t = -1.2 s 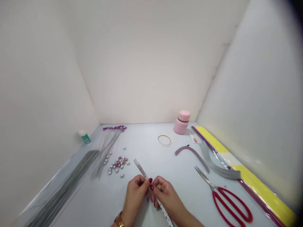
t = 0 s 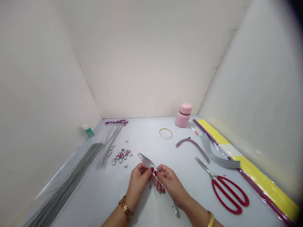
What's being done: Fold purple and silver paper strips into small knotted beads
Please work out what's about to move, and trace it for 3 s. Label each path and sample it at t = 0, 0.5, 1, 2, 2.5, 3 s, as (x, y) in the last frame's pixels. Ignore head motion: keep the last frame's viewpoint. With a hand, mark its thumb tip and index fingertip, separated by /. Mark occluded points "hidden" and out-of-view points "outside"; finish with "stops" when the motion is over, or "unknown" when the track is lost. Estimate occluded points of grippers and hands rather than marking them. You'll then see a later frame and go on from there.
bunch of silver paper strips: (158, 178) (164, 176) (183, 150) stops
single silver paper strip: hidden hidden (150, 167) (131, 168) (148, 175) (150, 171)
left hand: (154, 168)/(151, 172) (152, 166)/(153, 171) (147, 163)/(150, 169) (131, 163)/(136, 167) (140, 162)/(144, 165) (137, 162)/(137, 157)
right hand: (155, 170)/(157, 176) (160, 165)/(162, 170) (184, 150)/(185, 152) unknown

